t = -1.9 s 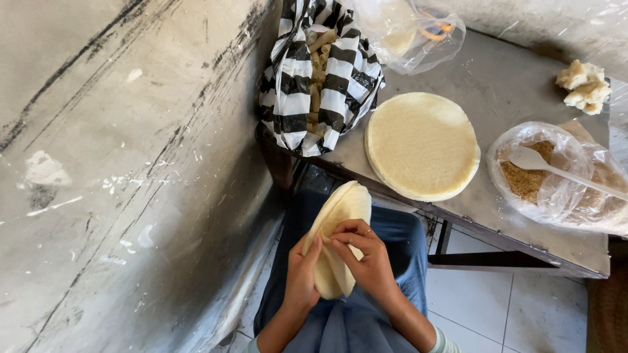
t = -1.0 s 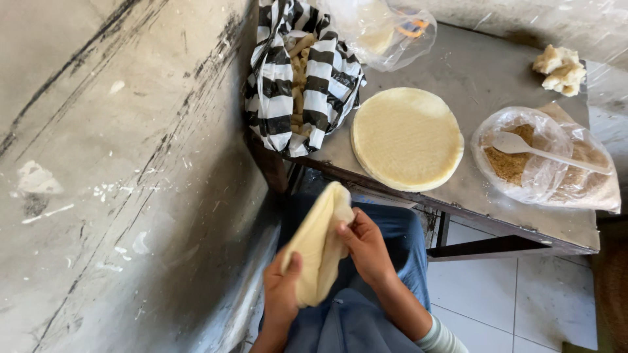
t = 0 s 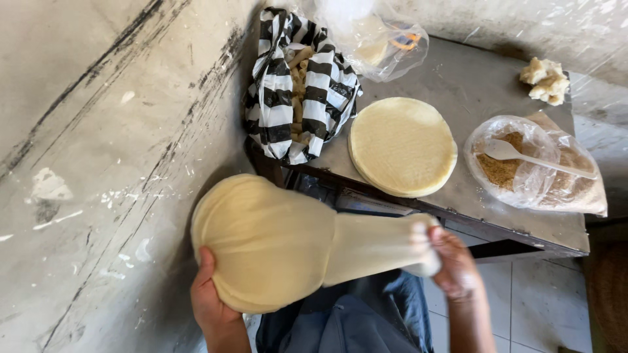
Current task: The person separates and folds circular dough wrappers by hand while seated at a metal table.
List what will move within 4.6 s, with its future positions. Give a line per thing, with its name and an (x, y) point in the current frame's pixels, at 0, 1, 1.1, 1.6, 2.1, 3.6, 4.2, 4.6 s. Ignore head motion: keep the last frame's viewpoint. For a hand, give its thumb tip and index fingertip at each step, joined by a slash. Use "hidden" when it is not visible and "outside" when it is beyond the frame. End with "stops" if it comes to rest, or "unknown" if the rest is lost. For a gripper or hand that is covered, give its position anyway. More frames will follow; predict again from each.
stack of round dough wrappers: (257, 243) (295, 254) (299, 255) (304, 253) (305, 255) (311, 236) (301, 253) (297, 255)
round dough wrapper: (373, 247) (408, 141) (409, 144) (405, 144) (405, 147) (407, 146) hidden hidden
round dough wrapper: hidden hidden hidden hidden hidden (344, 237) (413, 111) (398, 141)
left hand: (203, 250)/(223, 233) (255, 251)/(273, 238) (259, 250)/(276, 237) (268, 250)/(283, 238) (271, 250)/(287, 241) (302, 269)/(310, 241) (263, 263)/(279, 248) (264, 260)/(281, 246)
right hand: (438, 228)/(423, 229) (422, 177)/(400, 154) (425, 183)/(402, 160) (426, 108)/(430, 106) (422, 112)/(424, 102) (369, 224)/(341, 222) (393, 144)/(387, 114) (379, 172)/(373, 142)

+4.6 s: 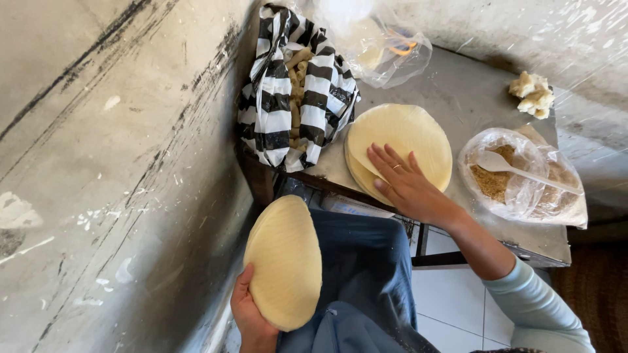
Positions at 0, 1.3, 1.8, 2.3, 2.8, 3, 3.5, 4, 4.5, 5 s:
stack of round dough wrappers: (284, 263) (314, 246) (304, 241) (297, 250) (288, 257) (295, 249) (275, 253) (277, 253) (284, 252) (295, 252)
round dough wrapper: hidden hidden hidden (313, 266) (309, 264) (335, 243) (475, 188) (437, 168) (398, 159) (395, 155)
left hand: (249, 268)/(267, 252) (267, 273)/(319, 248) (311, 292)/(307, 247) (281, 281)/(290, 237) (279, 292)/(285, 244) (259, 264)/(287, 241) (213, 270)/(236, 241) (228, 267)/(249, 244) (237, 262)/(260, 241) (253, 258)/(279, 238)
right hand: (376, 181)/(370, 149) (309, 311)/(321, 285) (316, 298)/(328, 283) (324, 266)/(324, 266) (314, 257)/(307, 255) (360, 234)/(344, 229) (533, 156)/(524, 161) (487, 103)/(476, 94) (414, 113)/(412, 110) (401, 116)/(410, 89)

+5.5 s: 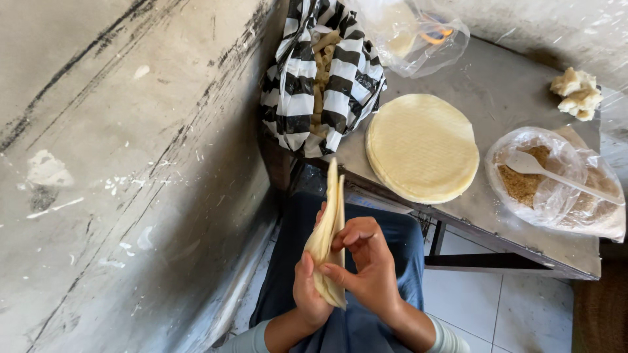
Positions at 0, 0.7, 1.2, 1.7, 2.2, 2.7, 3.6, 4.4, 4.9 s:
stack of round dough wrappers: (326, 235) (313, 244) (328, 39) (348, 49) stops
thin bunch of dough wrappers: hidden (345, 257) (409, 265) (376, 260) (371, 235) (341, 261) (341, 263) (313, 259) (238, 264)
round dough wrapper: hidden hidden hidden hidden hidden hidden (357, 268) (358, 261) (547, 170)
left hand: (302, 255)/(321, 217) (280, 249)/(304, 217) (260, 24)/outside (363, 267)/(362, 230) (337, 315)/(343, 244) (338, 268)/(334, 255) (331, 269)/(315, 260) (277, 246)/(279, 229) (210, 257)/(215, 236)
right hand: (321, 268)/(343, 237) (349, 249)/(359, 219) (445, 255)/(436, 215) (390, 246)/(398, 220) (383, 282)/(416, 283) (390, 297)/(398, 283) (368, 254)/(361, 257) (391, 241)/(378, 236) (589, 148)/(580, 138)

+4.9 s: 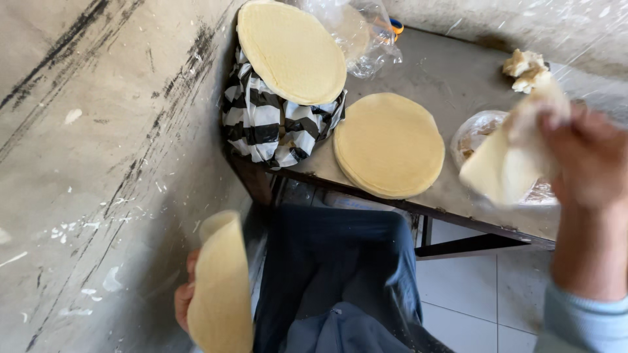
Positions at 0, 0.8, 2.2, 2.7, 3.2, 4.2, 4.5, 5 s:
thin bunch of dough wrappers: (222, 286) (275, 266) (326, 253) (318, 249) (315, 232) (232, 260) (259, 272) (277, 260)
round dough wrapper: (515, 147) (394, 140) (386, 144) (386, 144) (386, 144) (386, 144) hidden hidden
round dough wrapper: hidden hidden hidden (338, 259) (342, 259) (544, 119) (396, 127) (392, 138)
left hand: (192, 284)/(195, 262) (266, 259)/(252, 237) (327, 253)/(306, 256) (309, 257)/(292, 259) (317, 261)/(297, 256) (199, 265)/(216, 246) (218, 265)/(228, 246) (247, 255)/(255, 230)
right hand: (549, 121)/(539, 112) (386, 182)/(371, 163) (336, 261)/(336, 252) (352, 239)/(347, 242) (354, 237)/(335, 237) (583, 107)/(556, 93) (394, 157)/(379, 139) (393, 188)/(379, 164)

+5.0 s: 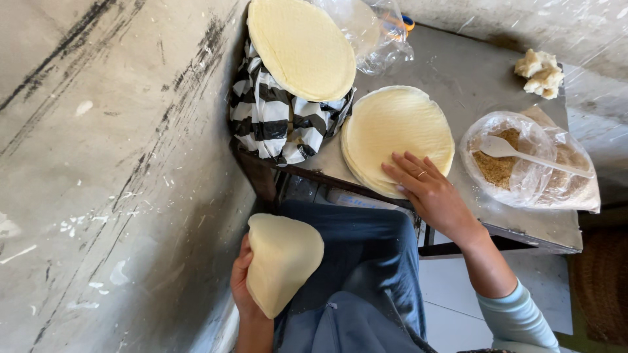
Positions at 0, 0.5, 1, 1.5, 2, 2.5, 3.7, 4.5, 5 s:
thin bunch of dough wrappers: (281, 261) (307, 244) (310, 237) (338, 242) (326, 252) (327, 257) (324, 263) (273, 267) (273, 271)
round dough wrapper: hidden hidden (332, 244) (357, 229) (340, 254) (357, 241) (350, 250) (462, 215) (401, 142)
left hand: (250, 256)/(258, 231) (302, 244)/(287, 227) (299, 251)/(285, 242) (290, 234)/(311, 228) (336, 252)/(328, 256) (270, 236)/(303, 236) (324, 249)/(322, 248) (227, 243)/(241, 236) (239, 247)/(247, 241)
right hand: (398, 189)/(384, 165) (343, 260)/(341, 216) (347, 237)/(328, 239) (381, 233)/(359, 230) (344, 258)/(342, 244) (371, 240)/(377, 240) (358, 253)/(352, 240) (506, 185)/(493, 181) (407, 169)/(378, 144)

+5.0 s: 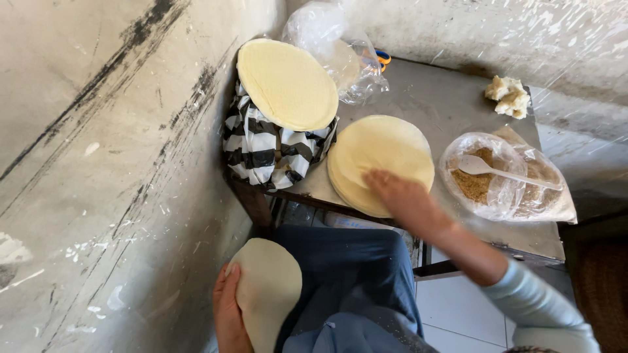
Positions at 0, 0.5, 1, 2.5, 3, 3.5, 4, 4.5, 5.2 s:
stack of round dough wrappers: (287, 84) (287, 84) (287, 84) (301, 78) (319, 69) (391, 234) (380, 292) (360, 288) (346, 305)
thin bunch of dough wrappers: (267, 289) (285, 292) (360, 230) (376, 165) stops
left hand: (235, 267)/(243, 261) (269, 256)/(276, 260) (351, 212)/(361, 203) (280, 88)/(246, 67) (284, 61)/(280, 59) (358, 212)/(344, 207) (394, 323)/(367, 336) (365, 345)/outside (323, 314)/(338, 289)
right hand: (390, 187)/(361, 165) (363, 198)/(352, 177) (447, 228)/(403, 212) (397, 117)/(400, 103) (396, 114)/(397, 104) (391, 248)/(402, 224) (401, 307)/(408, 301) (392, 310)/(386, 288) (361, 295)/(354, 285)

